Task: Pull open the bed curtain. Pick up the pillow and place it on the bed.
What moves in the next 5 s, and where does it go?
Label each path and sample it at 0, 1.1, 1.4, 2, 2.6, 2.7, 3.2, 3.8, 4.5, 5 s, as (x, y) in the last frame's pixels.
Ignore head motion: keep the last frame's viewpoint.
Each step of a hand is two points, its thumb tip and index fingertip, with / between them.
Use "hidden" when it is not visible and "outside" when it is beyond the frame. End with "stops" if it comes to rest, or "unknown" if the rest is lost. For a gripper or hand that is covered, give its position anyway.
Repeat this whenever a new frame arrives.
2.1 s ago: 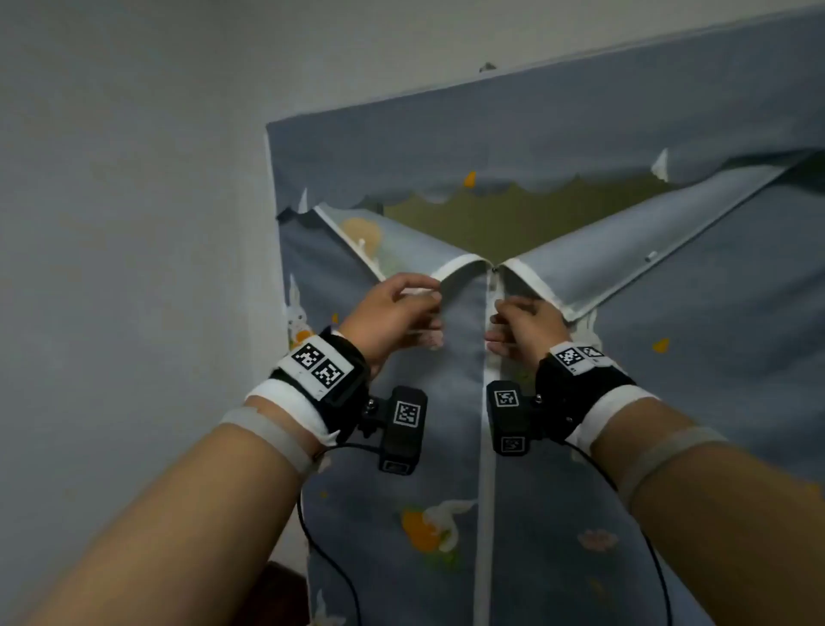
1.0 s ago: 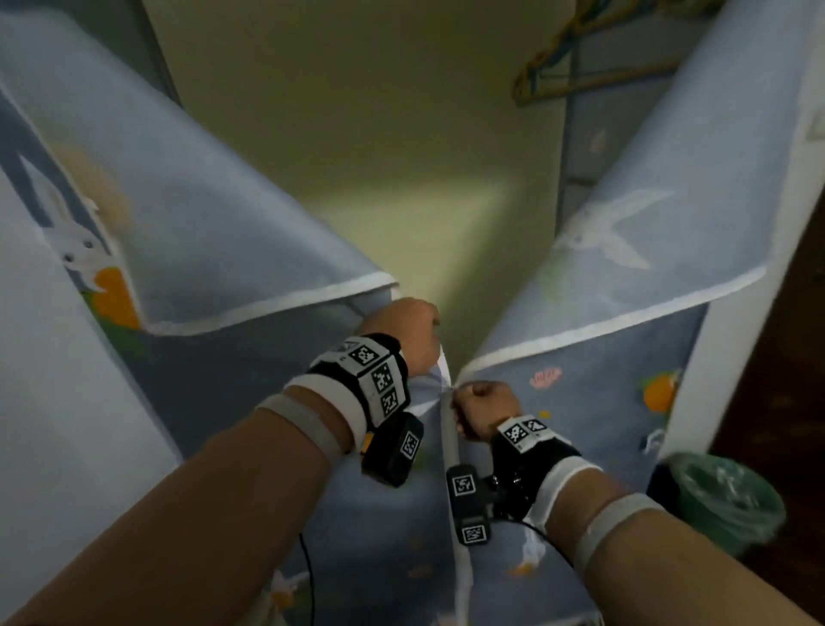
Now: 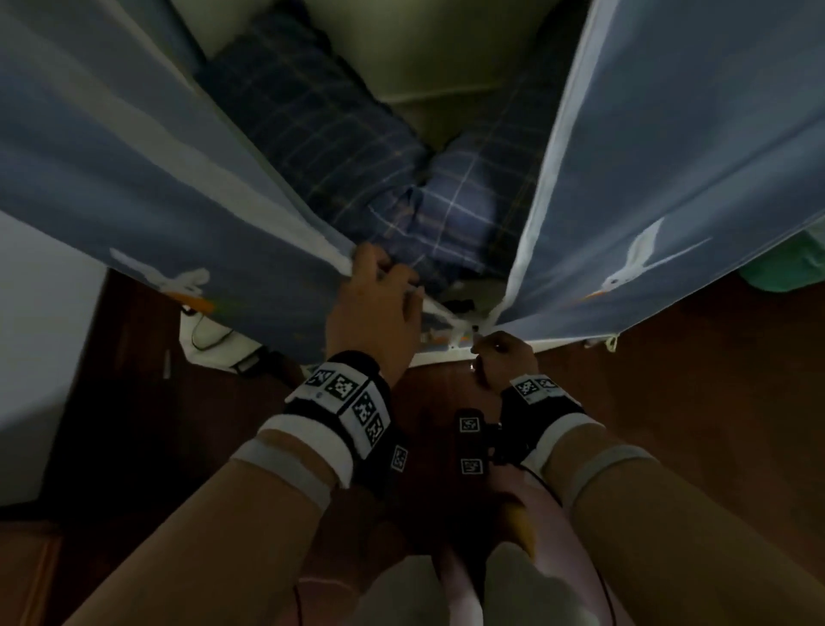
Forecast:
blue plaid pillow: (496, 168) (496, 168) (496, 168) (564, 175) (563, 104) (555, 72) outside hidden hidden hidden
left hand: (416, 291)/(409, 285) outside (652, 78)/(661, 75) (531, 166)/(456, 149) outside outside unknown
right hand: (474, 356)/(466, 358) outside outside (634, 248)/(644, 261) (702, 83)/(680, 141) (734, 28)/(690, 119) unknown

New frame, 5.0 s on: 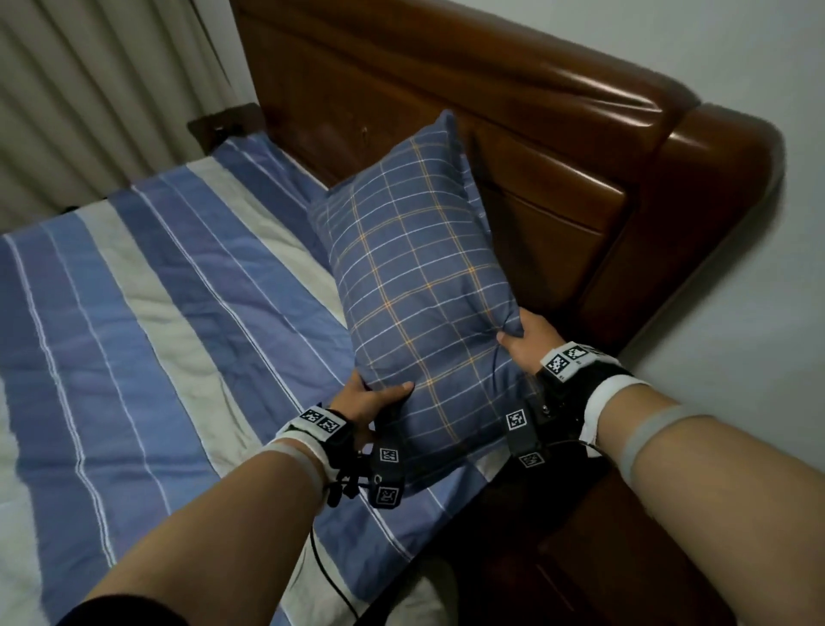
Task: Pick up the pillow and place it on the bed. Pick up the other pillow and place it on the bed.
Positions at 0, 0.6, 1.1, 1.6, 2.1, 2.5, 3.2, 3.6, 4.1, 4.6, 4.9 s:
blue plaid pillow: (419, 290) (412, 303) (210, 404) stops
left hand: (417, 388)/(400, 366) (433, 343)/(424, 348) (646, 350)/(647, 340) unknown
right hand: (496, 335)/(500, 314) (485, 288)/(474, 277) (673, 377)/(660, 366) unknown

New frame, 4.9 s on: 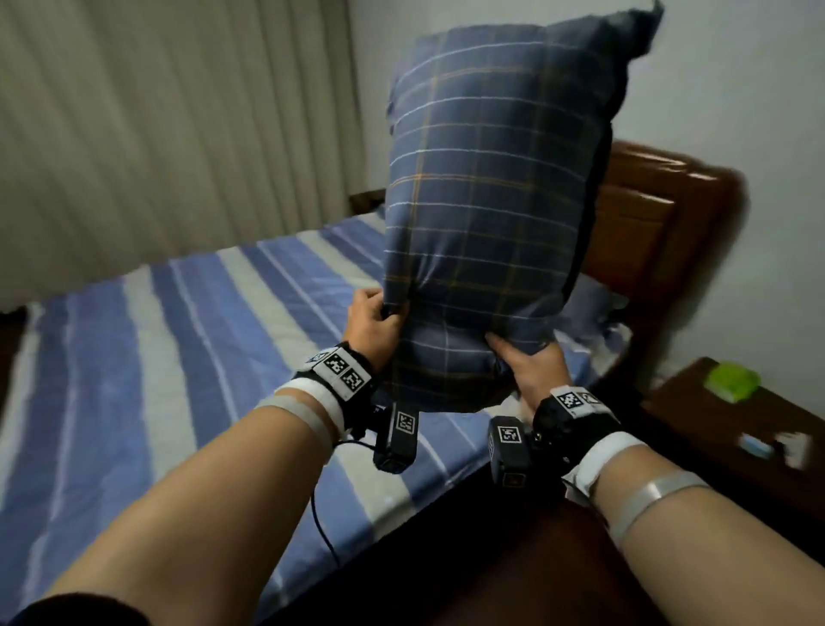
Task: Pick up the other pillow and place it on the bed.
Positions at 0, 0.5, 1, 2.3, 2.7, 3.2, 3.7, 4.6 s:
blue plaid pillow: (496, 207) outside outside outside outside outside outside outside
left hand: (406, 307)/(405, 316) outside outside outside outside outside outside outside
right hand: (485, 336)/(497, 324) (16, 454)/(53, 412) outside outside outside outside outside outside

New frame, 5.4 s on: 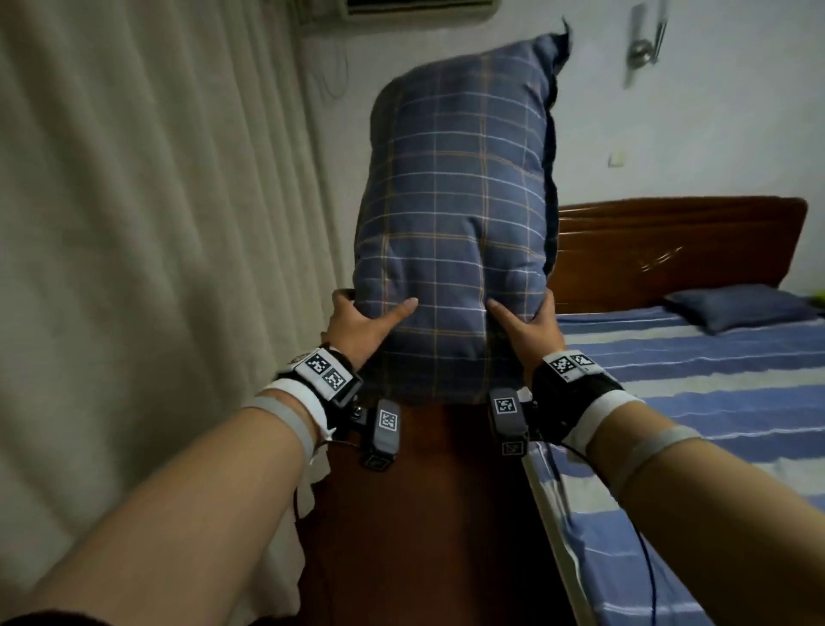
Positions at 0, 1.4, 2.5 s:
blue plaid pillow: (458, 219) (537, 235) (553, 285)
left hand: (415, 298)/(364, 289) (519, 236)/(521, 233) (532, 283)/(539, 278)
right hand: (484, 298)/(521, 281) (542, 250)/(556, 248) (538, 296)/(549, 304)

